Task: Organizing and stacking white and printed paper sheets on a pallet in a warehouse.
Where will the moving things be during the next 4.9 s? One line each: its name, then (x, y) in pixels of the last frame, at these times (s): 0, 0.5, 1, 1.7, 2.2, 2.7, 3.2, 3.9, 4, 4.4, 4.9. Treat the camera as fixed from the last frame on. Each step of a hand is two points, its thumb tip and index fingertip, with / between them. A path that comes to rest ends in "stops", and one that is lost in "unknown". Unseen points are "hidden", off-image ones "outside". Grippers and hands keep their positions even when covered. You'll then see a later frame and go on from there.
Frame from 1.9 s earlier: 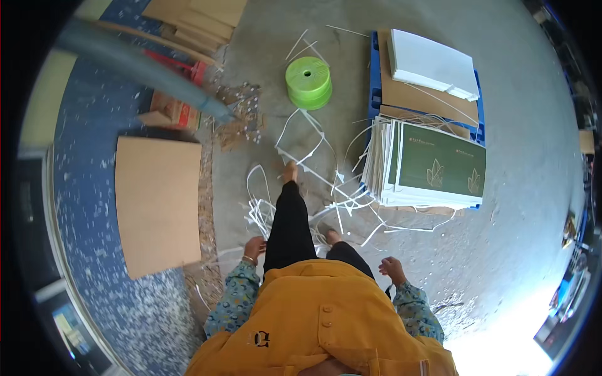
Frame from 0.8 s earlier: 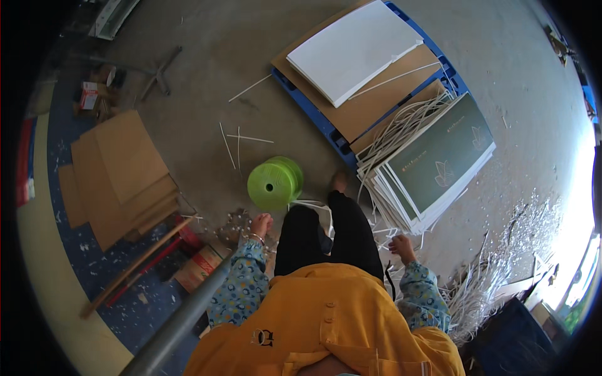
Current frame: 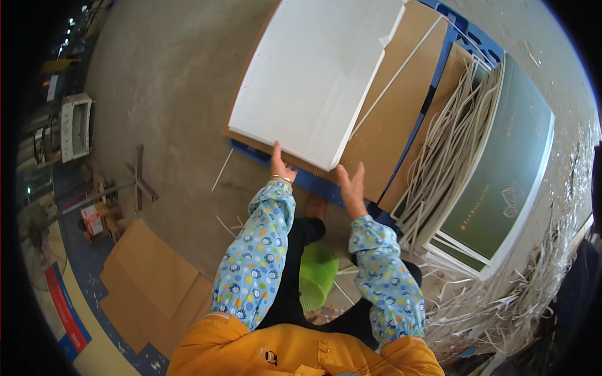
left hand: (276, 140)/(284, 154) (277, 120)/(286, 118) (318, 113)/(297, 108) (394, 209)/(398, 199) (422, 205)/(425, 204) (436, 186)/(434, 185) (450, 185)/(448, 182) (450, 190)/(446, 182) (451, 191)/(447, 183) (456, 196)/(453, 191) (451, 196)/(450, 192)
right hand: (340, 168)/(361, 162) (319, 138)/(350, 123) (421, 218)/(424, 214) (420, 263)/(418, 261) (450, 261)/(447, 254) (451, 271)/(449, 263) (451, 275)/(448, 267) unknown

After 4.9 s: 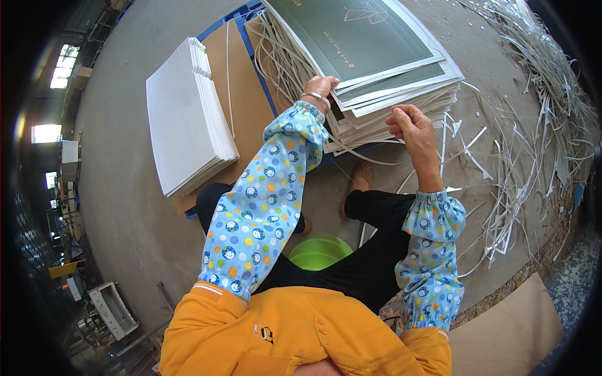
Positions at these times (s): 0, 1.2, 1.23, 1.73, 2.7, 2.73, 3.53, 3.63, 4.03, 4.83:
batch of green printed sheets with white backs: (353, 26) (329, 68) (321, 67) (276, 86) (173, 202) (170, 204) (192, 198) (189, 197) (185, 205) (190, 198)
left hand: (335, 78)/(333, 77) (283, 138)/(286, 136) (281, 137)/(283, 135) (285, 184)/(277, 162) (131, 252)/(128, 246) (130, 251)/(128, 246) (167, 233)/(163, 227) (163, 234)/(159, 230) (156, 233)/(151, 226) (158, 225)/(156, 219)
right hand: (399, 109)/(393, 111) (397, 125)/(393, 126) (395, 126)/(390, 125) (322, 145)/(319, 137) (265, 135)/(267, 128) (256, 135)/(260, 128) (214, 146)/(212, 138) (206, 146)/(203, 140) (210, 157)/(205, 152) (209, 164)/(207, 159)

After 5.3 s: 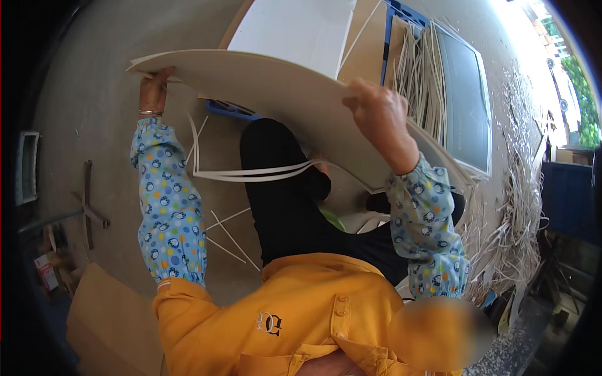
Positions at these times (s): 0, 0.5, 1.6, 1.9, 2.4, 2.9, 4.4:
batch of green printed sheets with white backs: (296, 103) (305, 99) (292, 97) (290, 97) (277, 94) (276, 91) (283, 85)
left hand: (170, 68)/(168, 61) (193, 80)/(191, 71) (215, 77)/(214, 66) (219, 78)/(220, 68) (223, 78)/(222, 67) (225, 80)/(225, 69) (252, 90)/(246, 68)
right hand: (357, 97)/(359, 97) (364, 96)/(371, 95) (229, 66)/(235, 62) (230, 67)/(239, 65) (209, 62)/(220, 61) (211, 65)/(224, 63) (276, 1)/(270, 14)

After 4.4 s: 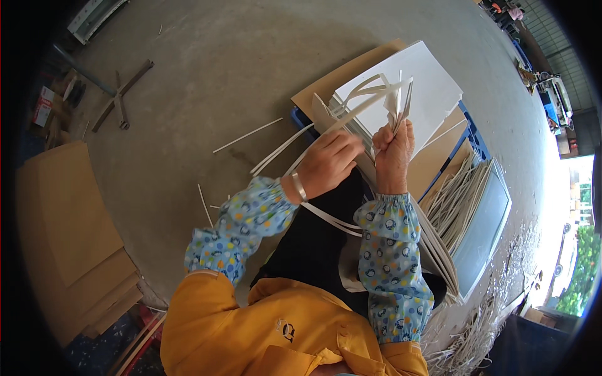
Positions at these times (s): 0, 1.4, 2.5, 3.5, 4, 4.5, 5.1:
batch of green printed sheets with white backs: (372, 174) (395, 213) (378, 209) (388, 192) (376, 182) (369, 182) (381, 200)
bunch of white paper edge strips: (390, 103) (484, 350) hidden hidden hidden hidden hidden
left hand: (352, 164)/(362, 151) (361, 146)/(358, 146) (356, 140)/(354, 143) (352, 104)/(356, 97) (336, 119)/(338, 114) (327, 121)/(328, 118) (385, 182)/(385, 179)
right hand: (406, 116)/(396, 120) (504, 355)/(503, 360) (507, 266)/(504, 263) (436, 240)/(440, 244) (428, 218)/(429, 219) (412, 224)/(417, 224) (421, 242)/(428, 245)

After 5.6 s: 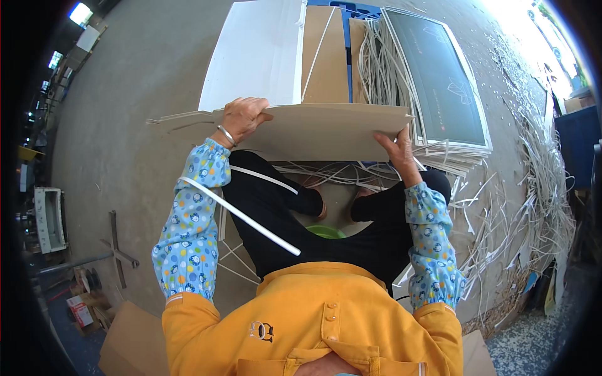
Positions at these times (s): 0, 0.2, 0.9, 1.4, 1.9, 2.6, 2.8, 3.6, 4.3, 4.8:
batch of green printed sheets with white backs: (310, 132) (310, 123) (305, 45) (284, 21) (278, 36) (283, 46) (276, 42) (208, 16) (353, 93) (367, 103)
left hand: (270, 116)/(262, 111) (257, 115)/(251, 108) (203, 72)/(200, 59) (216, 89)/(211, 77) (220, 101)/(214, 89) (205, 82)/(201, 70) (182, 60)/(183, 47) (122, 86)/(91, 100) (242, 105)/(240, 94) (254, 110)/(252, 99)
right hand: (378, 134)/(389, 118) (376, 126)/(386, 113) (409, 51)/(416, 41) (404, 46)/(406, 35) (376, 50)/(379, 44) (388, 55)/(382, 50) (387, 58)/(384, 52) outside (332, 65)/(337, 58) (344, 71)/(354, 63)

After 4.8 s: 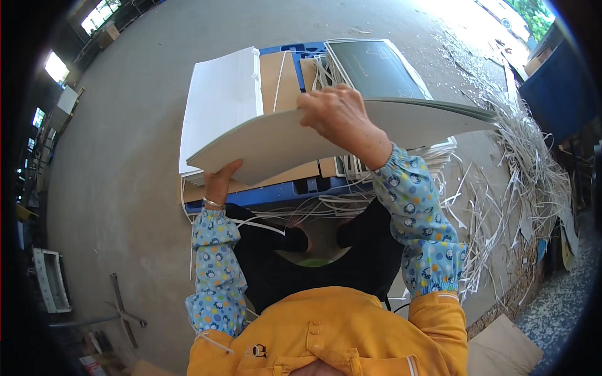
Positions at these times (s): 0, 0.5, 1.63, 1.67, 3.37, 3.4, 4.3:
batch of green printed sheets with white backs: (329, 139) (329, 123) (226, 70) (227, 70) (229, 120) stops
tangle of long white paper strips: (325, 207) (325, 207) (325, 207) (325, 207) (325, 207) (325, 207) (343, 218)
left hand: (239, 163)/(235, 153) (244, 147)/(241, 137) (177, 167)/(172, 163) (180, 168)/(176, 165) (192, 212)/(180, 223) (192, 213)/(182, 223) (220, 230)/(214, 223)
right hand: (304, 118)/(310, 110) (367, 162)/(351, 165) (301, 38)/(293, 42) (294, 43)/(289, 47) (308, 215)/(303, 211) (308, 220)/(304, 210) (363, 213)/(374, 199)

